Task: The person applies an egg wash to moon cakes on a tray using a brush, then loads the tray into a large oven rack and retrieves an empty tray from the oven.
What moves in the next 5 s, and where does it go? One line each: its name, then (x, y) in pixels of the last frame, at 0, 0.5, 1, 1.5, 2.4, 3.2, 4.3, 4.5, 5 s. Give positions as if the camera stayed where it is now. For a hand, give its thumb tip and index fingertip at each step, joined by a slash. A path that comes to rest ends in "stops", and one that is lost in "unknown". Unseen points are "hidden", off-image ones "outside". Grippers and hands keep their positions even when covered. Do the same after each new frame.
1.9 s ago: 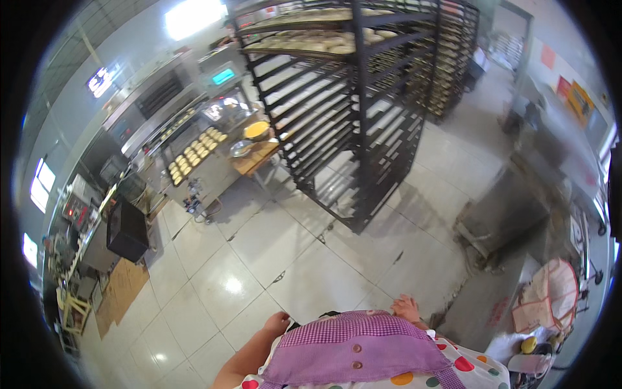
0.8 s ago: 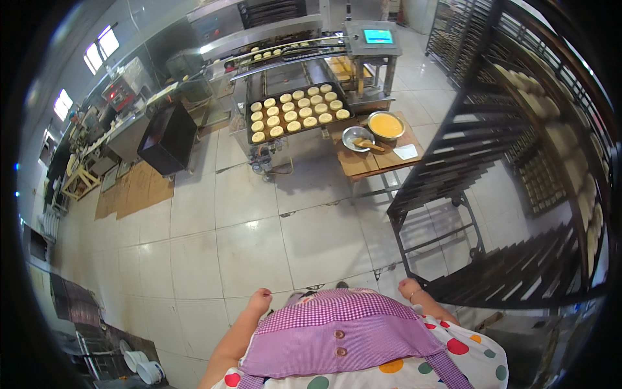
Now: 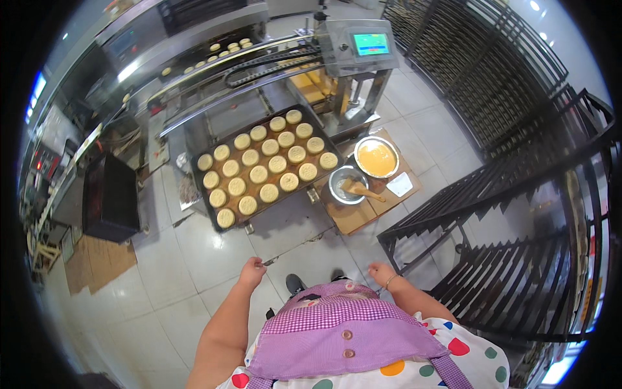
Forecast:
wooden pastry brush: (362, 191) (362, 191) (361, 185) (358, 181) (391, 161) (267, 142) (267, 143) (231, 177) (271, 162)
black tray of moon cakes: (264, 165) (264, 165) (267, 170) (277, 173) (281, 176) (260, 189) stops
left hand: (264, 269)/(260, 261) (269, 223)/(266, 224) (266, 221)/(264, 223) (269, 233)/(270, 234) (276, 229)/(277, 231) (252, 239)/(254, 246) (224, 255)/(223, 253) (227, 252)/(226, 249) (232, 252)/(231, 249)
right hand: (369, 271)/(370, 268) (374, 208)/(384, 204) (370, 184)/(372, 181) (356, 185)/(352, 177) (384, 163)/(386, 162) (258, 147)/(261, 139) (260, 151)/(265, 148) (226, 180)/(229, 172) (267, 166)/(269, 159)

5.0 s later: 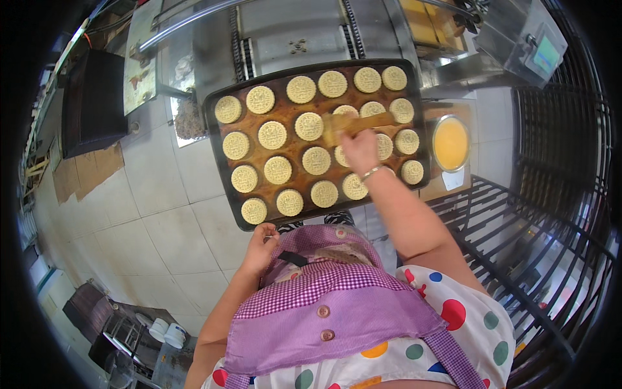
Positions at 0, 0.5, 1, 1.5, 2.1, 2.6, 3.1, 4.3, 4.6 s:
wooden pastry brush: (355, 124) (408, 113) (475, 159) (466, 162) (424, 172) (423, 151) (333, 148) (406, 181) (421, 179)
left hand: (277, 237)/(274, 228) (303, 236)/(299, 227) (332, 233)/(328, 226) (338, 235)/(333, 227) (312, 243)/(309, 234) (268, 253)/(265, 246) (258, 257)/(255, 248) (269, 250)/(265, 239) (294, 248)/(290, 238)
right hand: (349, 131)/(353, 117) (398, 118)/(402, 105) (468, 157)/(474, 151) (458, 158)/(461, 155) (413, 174)/(421, 159) (403, 149)/(409, 139) (323, 157)/(332, 146) (393, 184)/(400, 173) (415, 181)/(421, 169)

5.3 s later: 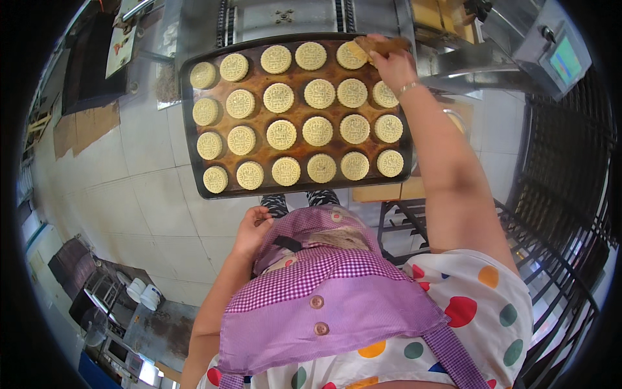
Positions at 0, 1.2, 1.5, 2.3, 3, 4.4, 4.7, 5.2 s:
wooden pastry brush: (381, 46) (278, 80) (255, 70) (199, 171) (223, 125) (420, 77) (421, 189) (266, 182)
left hand: (271, 222)/(267, 211) (249, 229)/(245, 220) (236, 231)/(230, 221) (219, 235)/(215, 226) (217, 227)/(214, 218) (261, 216)/(259, 203) (243, 217)/(241, 203) (205, 218)/(204, 204)
right hand: (372, 57)/(377, 58) (278, 92)/(281, 83) (249, 87)/(261, 79) (196, 177)/(201, 167) (216, 144)/(233, 140) (409, 84)/(417, 86) (404, 184)/(411, 173) (260, 186)/(264, 175)

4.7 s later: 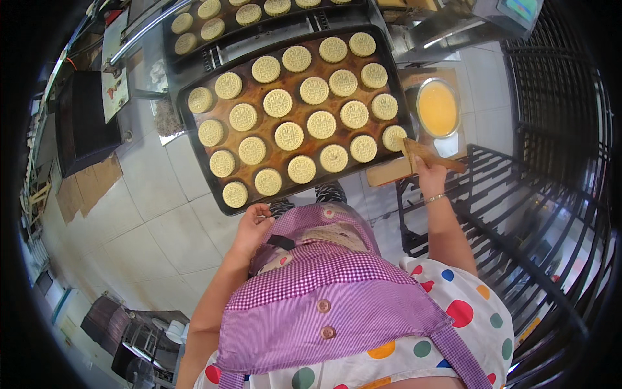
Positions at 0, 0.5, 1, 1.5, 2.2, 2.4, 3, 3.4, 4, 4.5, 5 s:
wooden pastry brush: (431, 158) (296, 171) (375, 145) (428, 150) hidden hidden hidden hidden hidden hidden (296, 37)
black tray of moon cakes: (299, 114) (299, 114) (299, 114) (303, 109) (299, 116) (296, 154) (371, 227) (369, 252) (411, 237) (491, 205) (497, 199)
left hand: (273, 221)/(269, 209) (236, 231)/(232, 219) (210, 201)/(202, 197) (204, 177)/(210, 174) (196, 175)/(212, 170) (186, 196)/(203, 189) (195, 169)/(230, 168) (161, 194)/(210, 143) (225, 141)/(270, 136) (466, 149)/(477, 141) (363, 155)/(365, 151)
right hand: (414, 156)/(417, 146) (284, 188)/(285, 178) (370, 156)/(376, 152) (440, 148)/(428, 146) (425, 122)/(414, 130) (420, 180)/(407, 182) (385, 345)/(388, 331) (327, 359)/(344, 354) (350, 355)/(361, 350) (446, 316)/(464, 305) (419, 244)/(422, 240)

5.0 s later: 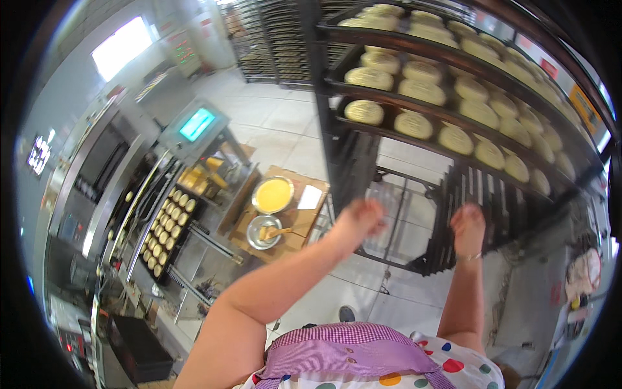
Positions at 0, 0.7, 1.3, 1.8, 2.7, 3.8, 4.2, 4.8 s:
empty dark baking tray with reddish stains: hidden (124, 360) (124, 360) (124, 360) (124, 360) (100, 342) (91, 334) (86, 326)
left hand: (374, 210)/(374, 210) (203, 384)/(211, 388) (167, 384)/(171, 388) (156, 383)/(154, 382) (123, 365)/(122, 365) (99, 324)/(97, 320) (87, 342)/(85, 339) unknown
right hand: (465, 210)/(464, 208) (224, 321)/(238, 325) (181, 334)/(185, 333) (142, 328)/(142, 328) (131, 331)/(134, 330) (123, 324)/(125, 324) (120, 327)/(122, 327) (85, 306)/(87, 308)

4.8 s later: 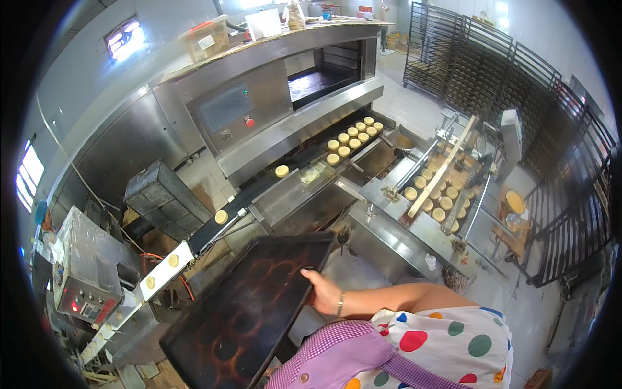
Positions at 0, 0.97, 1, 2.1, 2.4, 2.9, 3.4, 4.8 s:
empty dark baking tray with reddish stains: (248, 311) (347, 101) (346, 99) hidden hidden hidden hidden hidden
empty dark baking tray with brown stains: hidden hidden hidden hidden hidden hidden (245, 322) (361, 118)
empty dark baking tray with orange stains: hidden hidden hidden (219, 334) (219, 334) (228, 344) (223, 333) (275, 250)
left hand: outside/(191, 380) (317, 120)/(307, 106) (316, 119)/(306, 105) (269, 242)/(261, 240) (265, 324)/(251, 329) (274, 349)/(276, 348) (265, 356)/(262, 360) (244, 262)/(236, 268)
right hand: (303, 269)/(291, 273) (376, 109)/(392, 106) (374, 107)/(389, 103) (288, 143)/(287, 143) (290, 251)/(290, 253) (312, 298)/(310, 296) (254, 331)/(256, 336) (400, 124)/(396, 118)

